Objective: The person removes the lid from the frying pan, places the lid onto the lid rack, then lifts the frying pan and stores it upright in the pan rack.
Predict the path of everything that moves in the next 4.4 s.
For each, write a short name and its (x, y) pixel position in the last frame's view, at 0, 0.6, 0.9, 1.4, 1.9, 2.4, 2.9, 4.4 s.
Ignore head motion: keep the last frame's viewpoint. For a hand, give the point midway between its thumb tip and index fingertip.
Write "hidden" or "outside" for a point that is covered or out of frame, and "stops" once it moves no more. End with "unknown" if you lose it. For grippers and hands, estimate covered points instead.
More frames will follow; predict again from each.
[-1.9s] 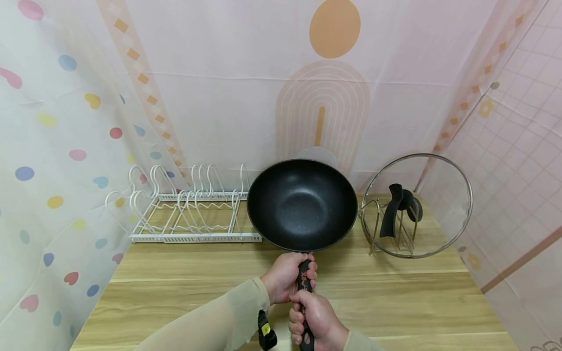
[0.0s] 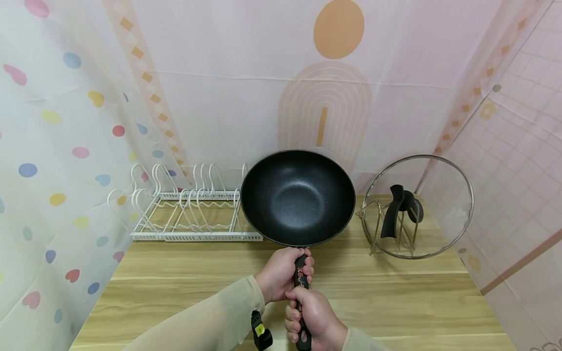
black frying pan: (299, 202) (296, 201) (296, 200) (294, 198) (292, 196) (289, 195) (287, 192) (281, 187)
left hand: (295, 251) (294, 251) (293, 250) (292, 248) (289, 247) (288, 246) (287, 244) (282, 241)
right hand: (277, 300) (276, 299) (275, 299) (274, 299) (273, 297) (271, 297) (269, 295) (264, 292)

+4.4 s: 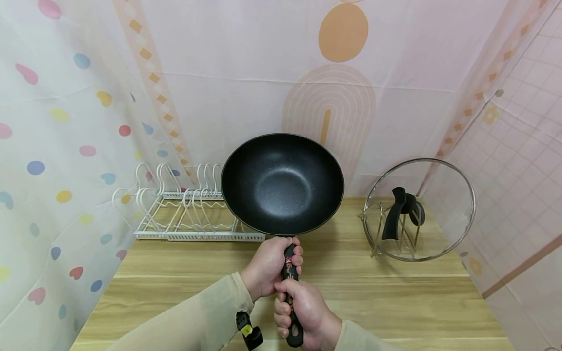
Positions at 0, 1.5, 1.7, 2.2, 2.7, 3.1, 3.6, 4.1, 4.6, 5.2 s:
black frying pan: (283, 188) (275, 185) (274, 186) (270, 184) (263, 183) (261, 183) (254, 182) (249, 183) (244, 182) (239, 181)
left hand: (283, 241) (276, 239) (275, 239) (271, 238) (266, 236) (263, 237) (256, 237) (251, 236) (247, 235) (242, 235)
right hand: (265, 292) (258, 286) (256, 286) (252, 286) (247, 287) (244, 287) (239, 287) (233, 290) (228, 294) (223, 294)

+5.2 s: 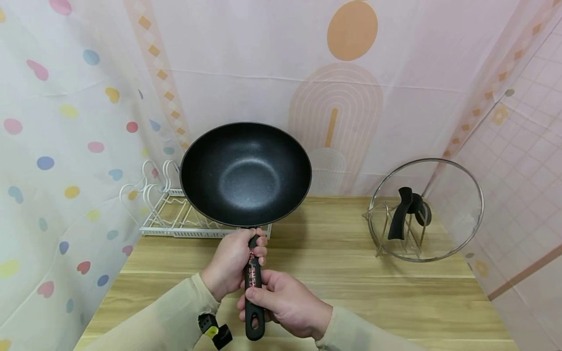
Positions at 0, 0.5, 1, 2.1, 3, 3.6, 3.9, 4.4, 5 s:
black frying pan: (246, 178) (241, 177) (237, 177) (227, 176) (218, 175) (214, 175) (210, 174) (201, 174) (195, 175)
left hand: (248, 233) (244, 232) (239, 231) (227, 230) (217, 229) (210, 229) (207, 229) (201, 227) (195, 227)
right hand: (229, 290) (225, 288) (220, 288) (207, 292) (195, 293) (186, 293) (183, 294) (177, 293) (172, 292)

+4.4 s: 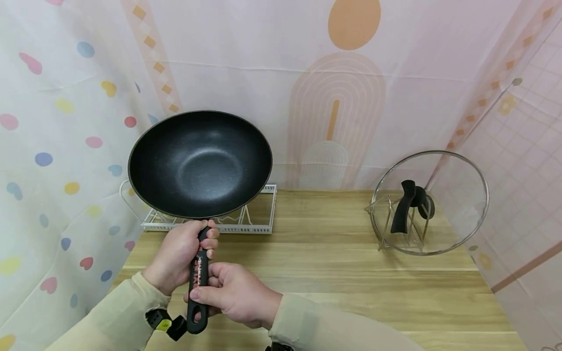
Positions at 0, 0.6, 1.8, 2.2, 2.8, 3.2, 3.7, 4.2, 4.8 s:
black frying pan: (201, 169) (195, 170) (186, 172) (184, 170) (183, 168) (181, 167) (180, 165) (179, 163) (178, 161)
left hand: (201, 223) (196, 223) (192, 225) stops

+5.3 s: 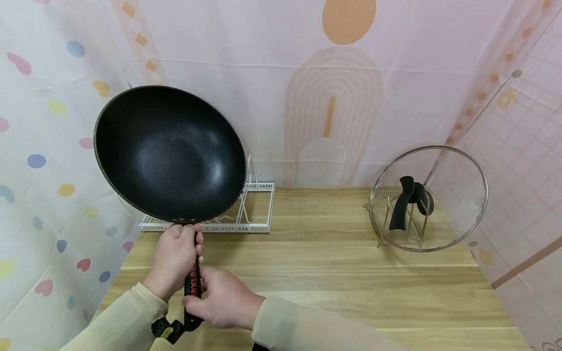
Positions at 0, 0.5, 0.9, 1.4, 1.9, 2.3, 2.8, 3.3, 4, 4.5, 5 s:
black frying pan: (171, 159) (170, 159) (171, 157) (167, 157) (170, 156) (172, 156) (177, 157) (183, 157) (186, 159) (191, 161) (194, 164)
left hand: (184, 226) (184, 227) (185, 228) (183, 227) (185, 228) (186, 228) (191, 233) (194, 238) (195, 238) (197, 237) (200, 237)

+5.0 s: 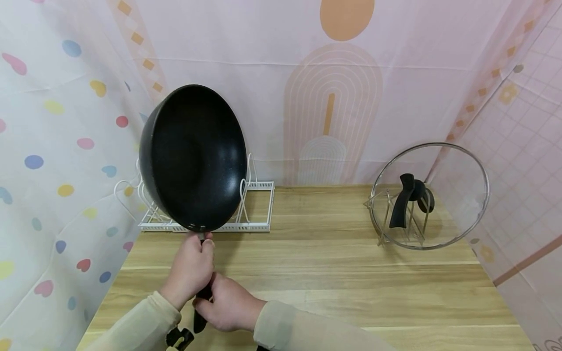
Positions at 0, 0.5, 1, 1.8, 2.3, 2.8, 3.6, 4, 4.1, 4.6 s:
black frying pan: (193, 163) (198, 164) (200, 167) (207, 172) (211, 178) (213, 182) (215, 183) stops
left hand: (200, 237) (204, 238) (205, 239) (210, 242) (214, 247) (215, 249) (216, 251) stops
right hand: (186, 297) (190, 297) (192, 297) (196, 300) (201, 301) (203, 301) (204, 304) (207, 305) stops

